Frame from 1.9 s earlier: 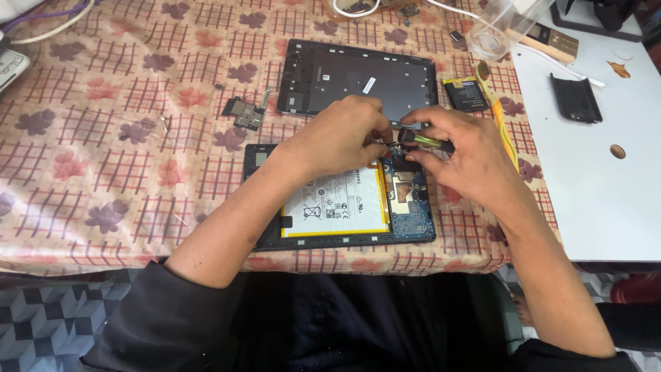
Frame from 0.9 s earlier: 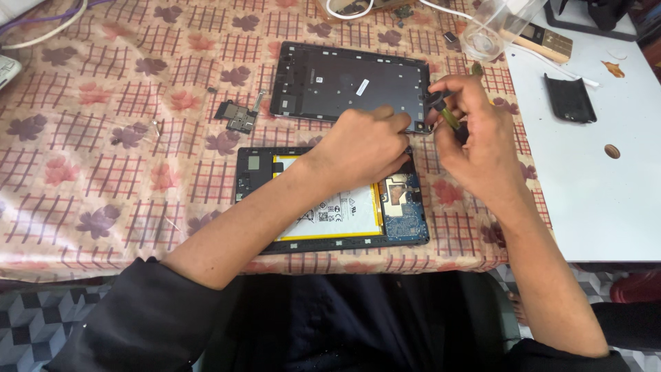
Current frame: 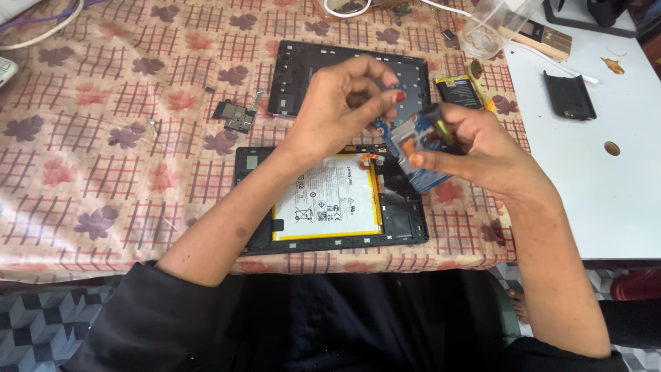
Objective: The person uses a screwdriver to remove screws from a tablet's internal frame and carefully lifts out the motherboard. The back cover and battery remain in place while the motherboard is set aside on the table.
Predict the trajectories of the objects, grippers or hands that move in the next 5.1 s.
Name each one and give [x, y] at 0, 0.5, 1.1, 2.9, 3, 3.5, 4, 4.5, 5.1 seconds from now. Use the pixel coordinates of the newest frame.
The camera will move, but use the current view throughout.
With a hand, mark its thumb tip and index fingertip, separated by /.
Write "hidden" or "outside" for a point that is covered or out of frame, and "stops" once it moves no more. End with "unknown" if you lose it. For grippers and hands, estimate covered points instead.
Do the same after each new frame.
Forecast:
black and green screwdriver: [443, 128] [489, 110] [444, 138] [450, 138] [460, 140] [553, 110] [519, 121] [527, 117] [523, 122]
blue motherboard: [413, 148] [414, 89] [377, 53] hidden [332, 72] [490, 121] [475, 156] stops
left hand: [394, 97]/[392, 87] [370, 71]/[381, 54] [321, 24]/[328, 7] unknown
right hand: [418, 151]/[415, 132] [439, 110]/[457, 94] [433, 139]/[414, 130] [403, 138]/[401, 110] [409, 135]/[409, 93] [493, 114]/[492, 95] [496, 120]/[507, 102] [505, 113]/[510, 98] [501, 120]/[509, 103]

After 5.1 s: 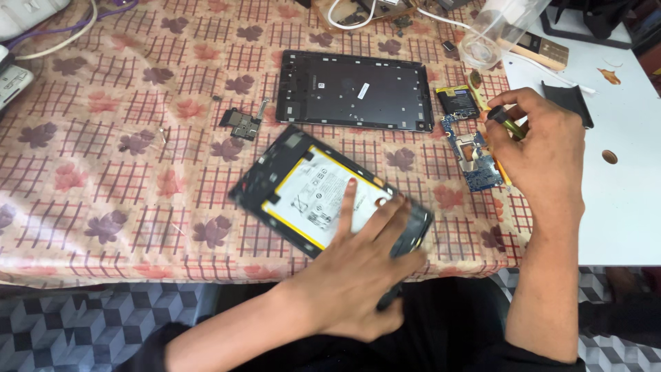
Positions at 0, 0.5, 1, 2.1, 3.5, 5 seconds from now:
black and green screwdriver: [511, 125] [514, 116] [499, 109] [485, 84] [392, 95] [390, 95]
open tablet body with battery: [330, 207] [296, 220] [284, 212] [318, 198] stops
left hand: [396, 310]/[414, 252] [274, 336]/[281, 318] [271, 329]/[237, 321] [307, 225]/[298, 199] [349, 139]/[360, 139] [355, 139]/[363, 138]
right hand: [491, 124]/[497, 108] [490, 113]/[502, 113] [482, 114]/[491, 108] [494, 74]/[479, 70] [381, 89]/[375, 80] [375, 116]/[411, 54]

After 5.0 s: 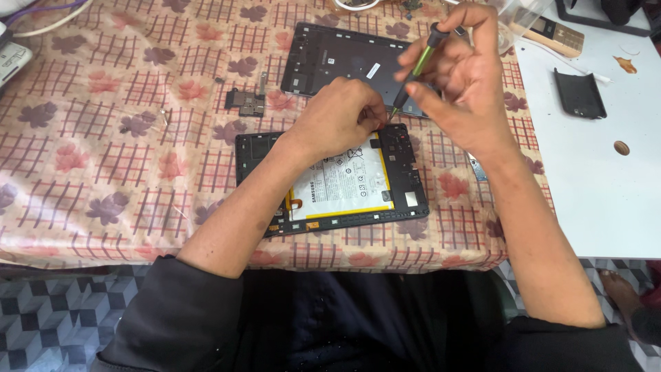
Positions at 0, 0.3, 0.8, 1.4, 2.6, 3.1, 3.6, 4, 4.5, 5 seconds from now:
black and green screwdriver: [415, 72] [409, 75] [414, 76] [427, 72] [427, 82] [427, 80] [425, 82] [423, 82] [419, 87] [423, 83]
left hand: [372, 120]/[380, 120] [371, 119]/[381, 119] [369, 110]/[383, 113] [379, 127]/[380, 125] [348, 81]/[348, 72] [352, 84]/[352, 77] [358, 86]/[358, 80] [359, 87]/[356, 82] [360, 89]/[358, 82] [359, 96]/[358, 92]
right hand: [398, 94]/[441, 28] [405, 90]/[438, 37] [405, 91]/[447, 38] [425, 76]/[467, 34] [421, 82]/[462, 38] [422, 83]/[460, 39] [421, 84]/[458, 42] [422, 84]/[459, 42] [407, 89]/[448, 41] [417, 91]/[457, 40]

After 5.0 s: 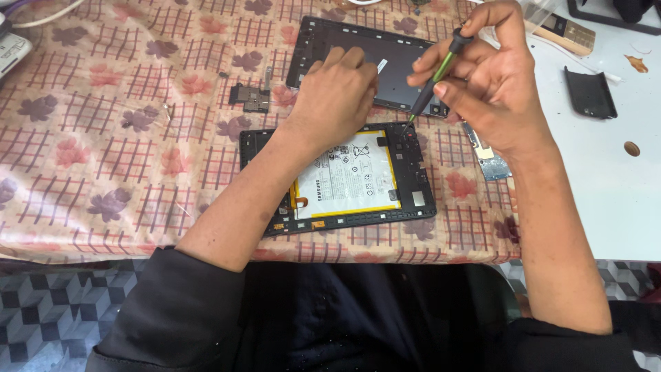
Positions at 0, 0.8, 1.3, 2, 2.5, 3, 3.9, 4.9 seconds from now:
black and green screwdriver: [435, 80] [432, 79] [430, 80] [432, 78] [464, 61] [444, 83] [445, 83] [451, 88]
left hand: [367, 93]/[366, 88] [373, 101]/[372, 98] [383, 121]/[388, 113] [399, 136]/[398, 127] [407, 130]/[403, 123] [368, 66]/[367, 60] [375, 78]/[373, 72] [387, 113]/[386, 106]
right hand: [428, 88]/[471, 35] [420, 95]/[461, 35] [415, 95]/[459, 37] [427, 85]/[460, 36] [459, 67]/[504, 18] [443, 91]/[473, 40] [437, 93]/[474, 39] [448, 103]/[479, 44]

